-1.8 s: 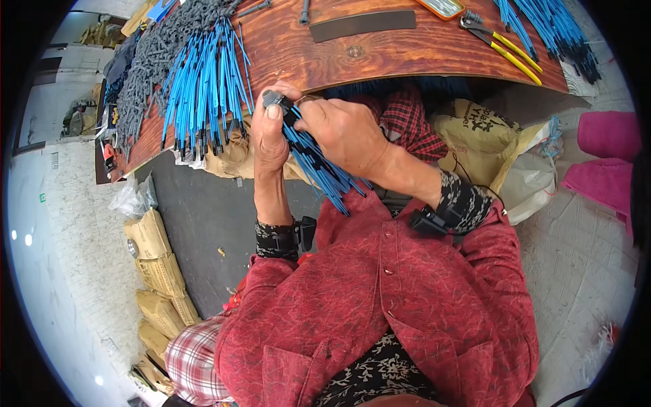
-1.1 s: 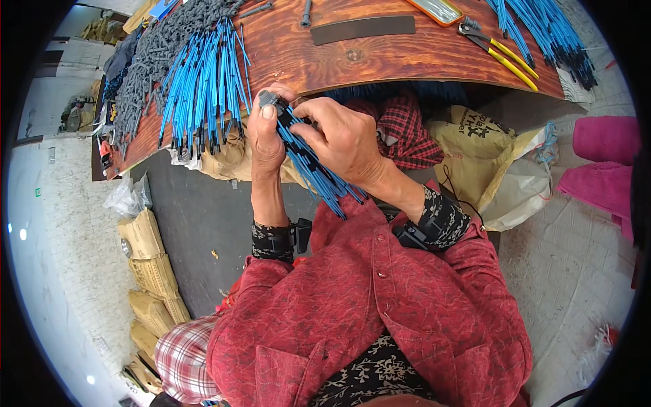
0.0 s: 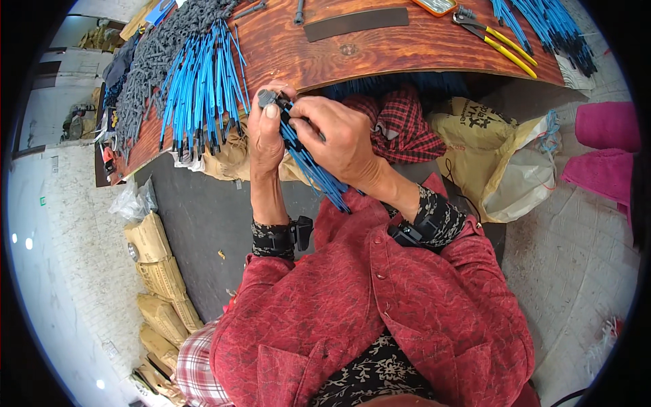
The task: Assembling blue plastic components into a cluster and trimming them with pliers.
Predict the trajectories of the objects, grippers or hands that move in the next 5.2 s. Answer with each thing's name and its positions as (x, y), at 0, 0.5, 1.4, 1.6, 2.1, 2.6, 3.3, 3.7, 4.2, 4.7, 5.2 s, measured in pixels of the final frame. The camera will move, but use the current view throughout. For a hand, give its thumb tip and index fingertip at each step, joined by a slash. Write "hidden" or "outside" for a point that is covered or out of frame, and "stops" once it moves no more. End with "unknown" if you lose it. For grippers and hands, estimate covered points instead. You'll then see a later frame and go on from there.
blue rib bundle with gray hub: (301, 153) (288, 161) (287, 165) (290, 165) (292, 160) (295, 154) (312, 138) (310, 131) (302, 138) stops
left hand: (274, 103)/(288, 92) (262, 138)/(271, 118) (264, 149)/(268, 110) (265, 148)/(269, 119) (272, 141)/(268, 114) (274, 132)/(269, 111) (294, 116)/(295, 88) (305, 100)/(307, 84) (276, 125)/(292, 99) (264, 125)/(277, 97) (260, 128)/(278, 102)
right hand: (300, 120)/(302, 112) (290, 143)/(288, 134) (292, 150)/(290, 143) (296, 148)/(294, 139) (301, 144)/(297, 130) (301, 135)/(294, 128) (312, 124)/(317, 107) (310, 119)/(316, 104) (309, 132)/(304, 124) (305, 122)/(308, 113) (299, 124)/(313, 120)

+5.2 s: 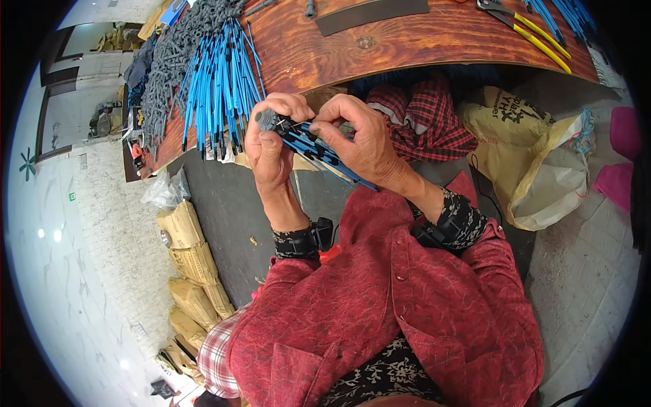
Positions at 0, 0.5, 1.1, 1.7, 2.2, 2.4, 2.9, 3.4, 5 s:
blue rib bundle with gray hub: (313, 149) (320, 151) (324, 146) (310, 141) (315, 141) (317, 145) (317, 142) (316, 146) (325, 141)
left hand: (266, 143)/(288, 109) (274, 141)/(293, 112) (276, 133)/(297, 108) (259, 127)/(283, 99) (274, 118)/(292, 94) (273, 117)/(293, 93) (277, 117)/(297, 95) stops
right hand: (314, 129)/(328, 123) (317, 128)/(327, 122) (316, 125)/(328, 122) (310, 125)/(317, 113) (310, 114)/(321, 109) (313, 109)/(321, 109) (311, 109)/(326, 107) (306, 118)/(323, 113) (314, 104)/(327, 100)

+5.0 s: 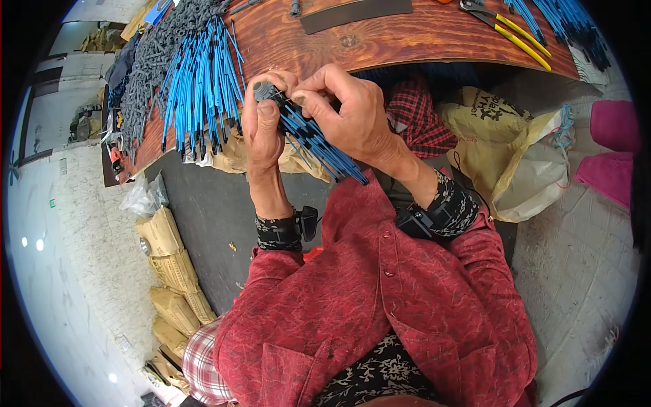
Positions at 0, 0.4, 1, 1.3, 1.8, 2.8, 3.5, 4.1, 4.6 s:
blue rib bundle with gray hub: (310, 134) (306, 135) (296, 134) (296, 138) (298, 136) (327, 128) (323, 135) (325, 139) (330, 143)
left hand: (267, 104)/(284, 85) (264, 104)/(283, 83) (267, 106)/(286, 85) (268, 103)/(283, 84) (271, 98)/(283, 81) (320, 88)/(317, 73) (309, 110)/(307, 92) (313, 119)/(309, 82) (319, 126)/(316, 86)
right hand: (300, 97)/(313, 94) (298, 115)/(307, 105) (300, 104)/(312, 106) (303, 105)/(307, 103) (304, 102)/(309, 102) (342, 93)/(330, 67) (318, 99)/(319, 90) (320, 97)/(325, 90) (319, 110)/(332, 96)

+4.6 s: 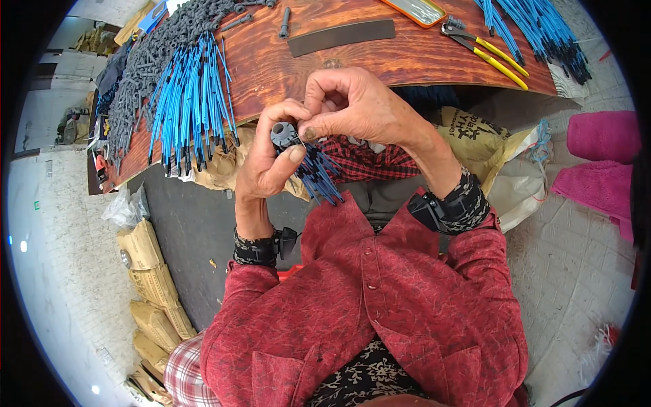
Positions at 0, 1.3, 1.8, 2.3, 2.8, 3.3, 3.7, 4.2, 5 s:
blue rib bundle with gray hub: (311, 166) (311, 154) (315, 150) (315, 148) (317, 150) (320, 157) (326, 152) (321, 149) (321, 154)
yellow-handled pliers: (481, 50) (481, 50) (481, 50) (481, 50) (481, 50) (481, 50) (481, 50) (478, 48) (394, 112)
left hand: (301, 149)/(300, 110) (316, 121)/(313, 102) (317, 109)/(313, 90) (319, 104)/(314, 87) (322, 110)/(314, 93) (328, 115)/(321, 96) (333, 113)/(326, 94) (325, 111)/(322, 97) (335, 116)/(330, 98)
right hand: (302, 135)/(314, 121) (329, 101)/(326, 97) (326, 115)/(327, 94) (325, 111)/(327, 94) (328, 98)/(325, 94) (338, 115)/(338, 108) (343, 111)/(346, 105) (486, 67)/(498, 61) (428, 132)/(407, 114)

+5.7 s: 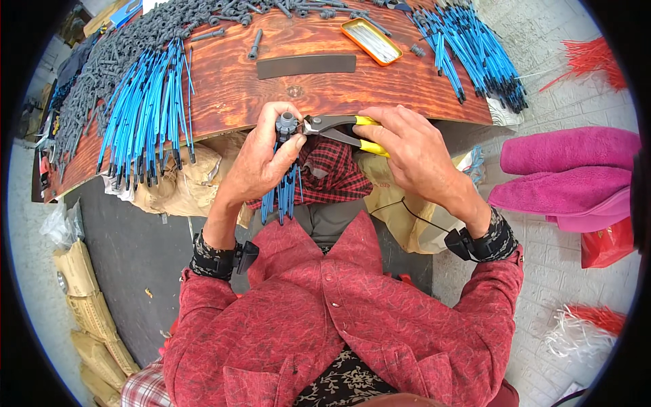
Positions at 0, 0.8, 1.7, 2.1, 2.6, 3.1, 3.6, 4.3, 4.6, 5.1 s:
blue rib bundle with gray hub: (284, 175) (271, 178) (273, 183) (281, 186) (276, 177) (276, 179) (276, 186) (273, 188) (273, 179) (273, 181)
yellow-handled pliers: (356, 132) (329, 157) (330, 159) (353, 178) (351, 148) (345, 161) (348, 179) (341, 175) (340, 155) (337, 162)
left hand: (300, 138)/(295, 118) (284, 149)/(287, 122) (283, 153)/(289, 130) (296, 162)/(302, 130) (289, 144)/(291, 118) (288, 154)/(293, 121) (287, 163)/(293, 126) (280, 166)/(287, 127) (278, 158)/(283, 123) (275, 160)/(282, 127)
right hand: (388, 148)/(364, 128) (329, 181)/(334, 163) (329, 178)/(332, 168) (356, 181)/(364, 200) (376, 165)/(382, 128) (376, 214)/(381, 175) (382, 170)/(375, 215) (379, 174)/(371, 204) (379, 204)/(379, 155) (378, 168)/(371, 188)

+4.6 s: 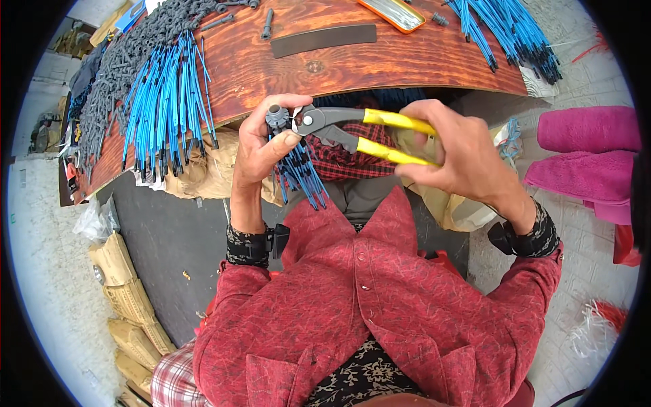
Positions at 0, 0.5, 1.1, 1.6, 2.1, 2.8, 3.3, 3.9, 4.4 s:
blue rib bundle with gray hub: (295, 160) (296, 162) (298, 169) (302, 164) (292, 168) (291, 172) (284, 167) (293, 164) (298, 162)
yellow-handled pliers: (362, 130) (360, 138) (369, 146) (373, 137) (357, 146) (350, 172) (349, 133) (301, 85) (312, 78)
left hand: (297, 138)/(301, 100) (295, 140)/(302, 105) (306, 149)/(312, 112) (312, 140)/(315, 108) (293, 147)/(303, 107) (285, 159)/(302, 120) (286, 157)/(282, 94) (293, 146)/(286, 90) (302, 142)/(291, 99)
right hand: (409, 181)/(407, 128) (406, 142)/(401, 164) (411, 136)/(400, 174) (412, 160)/(383, 148) (382, 164)/(370, 169) (371, 185)/(366, 212) (372, 158)/(358, 148) (304, 139)/(311, 98) (306, 122)/(318, 86)

